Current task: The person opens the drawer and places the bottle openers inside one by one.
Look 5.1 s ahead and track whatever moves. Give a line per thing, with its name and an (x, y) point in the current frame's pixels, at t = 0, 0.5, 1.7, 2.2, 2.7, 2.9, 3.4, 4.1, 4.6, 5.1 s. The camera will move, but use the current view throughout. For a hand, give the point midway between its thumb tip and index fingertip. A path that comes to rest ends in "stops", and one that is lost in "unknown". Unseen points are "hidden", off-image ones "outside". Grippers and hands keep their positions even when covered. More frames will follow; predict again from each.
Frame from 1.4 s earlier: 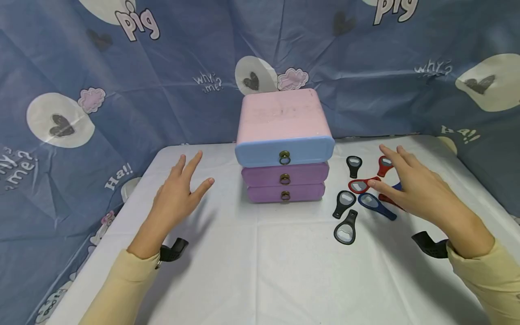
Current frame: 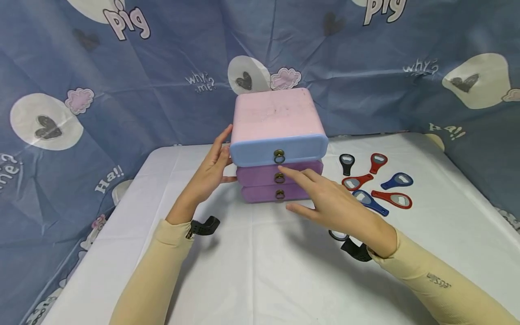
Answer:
light blue drawer: (279, 151) (279, 151) (279, 151) (279, 151) (280, 156) (280, 158) (282, 165) (284, 173) (285, 176) (286, 177)
right hand: (278, 189) (274, 183) (276, 172) (278, 171) (280, 174) (281, 178) (283, 192) (286, 209) (288, 217) (285, 223)

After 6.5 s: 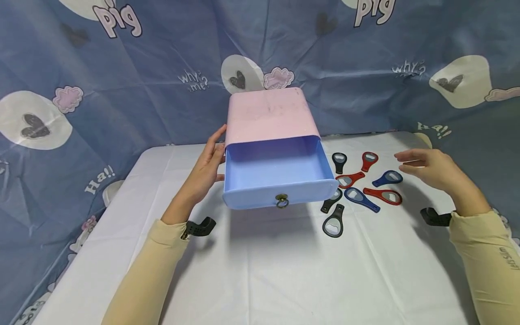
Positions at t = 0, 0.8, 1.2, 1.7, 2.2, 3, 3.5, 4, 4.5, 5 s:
blue bottle opener: (388, 178) (392, 179) (396, 180) (400, 179) (406, 185) (403, 171) (390, 152) (366, 141) (332, 136) (308, 146)
right hand: (391, 162) (389, 181) (396, 182) (399, 182) (406, 180) (403, 171) (392, 152) (369, 140) (337, 136) (311, 142)

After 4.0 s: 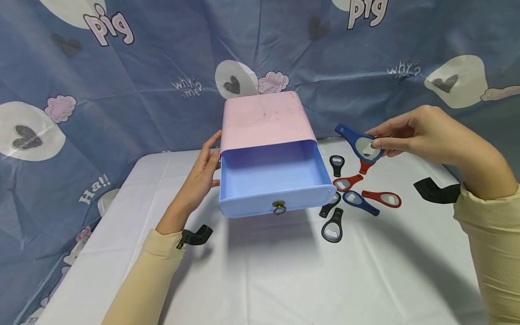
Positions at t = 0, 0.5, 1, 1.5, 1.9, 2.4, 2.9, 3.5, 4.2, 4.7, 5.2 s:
blue bottle opener: (362, 144) (327, 140) (303, 150) (279, 158) (266, 162) (255, 173) (256, 184) stops
right hand: (365, 142) (333, 139) (306, 146) (278, 152) (263, 157) (250, 169) (250, 170) (267, 153) (300, 133) (348, 131) (366, 135)

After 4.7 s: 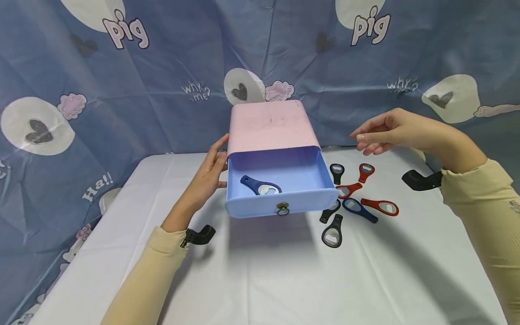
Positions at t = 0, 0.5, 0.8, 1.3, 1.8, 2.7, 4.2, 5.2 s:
red bottle opener: (382, 206) (382, 206) (382, 206) (382, 206) (382, 206) (381, 205) (390, 207) (386, 176)
right hand: (351, 139) (367, 143) (370, 158) (374, 180) (377, 191) (377, 200) (390, 206) (389, 179)

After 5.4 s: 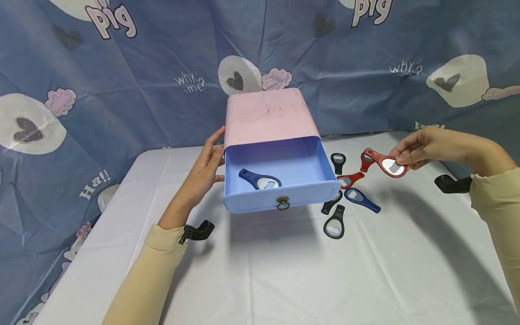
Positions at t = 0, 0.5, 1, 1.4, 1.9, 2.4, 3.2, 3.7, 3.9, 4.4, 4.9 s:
red bottle opener: (388, 163) (384, 157) (377, 148) (371, 137) (358, 133) (342, 134) (318, 142) (309, 149) (305, 152) (303, 162) (299, 166)
right hand: (389, 162) (386, 155) (381, 146) (376, 135) (361, 129) (346, 130) (321, 137) (311, 142) (308, 145) (304, 155) (298, 158)

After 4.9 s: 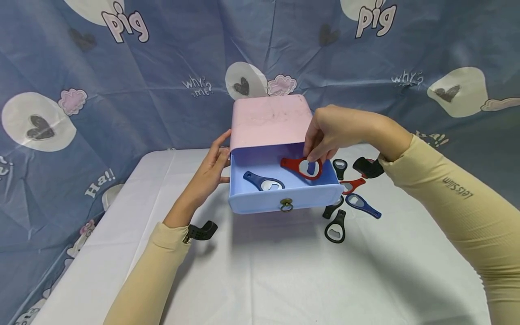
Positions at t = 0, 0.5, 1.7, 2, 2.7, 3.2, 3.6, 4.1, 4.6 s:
right hand: (303, 161) (300, 162) (296, 195) (297, 219) (286, 224) (284, 223) (286, 219) (284, 214) (281, 200)

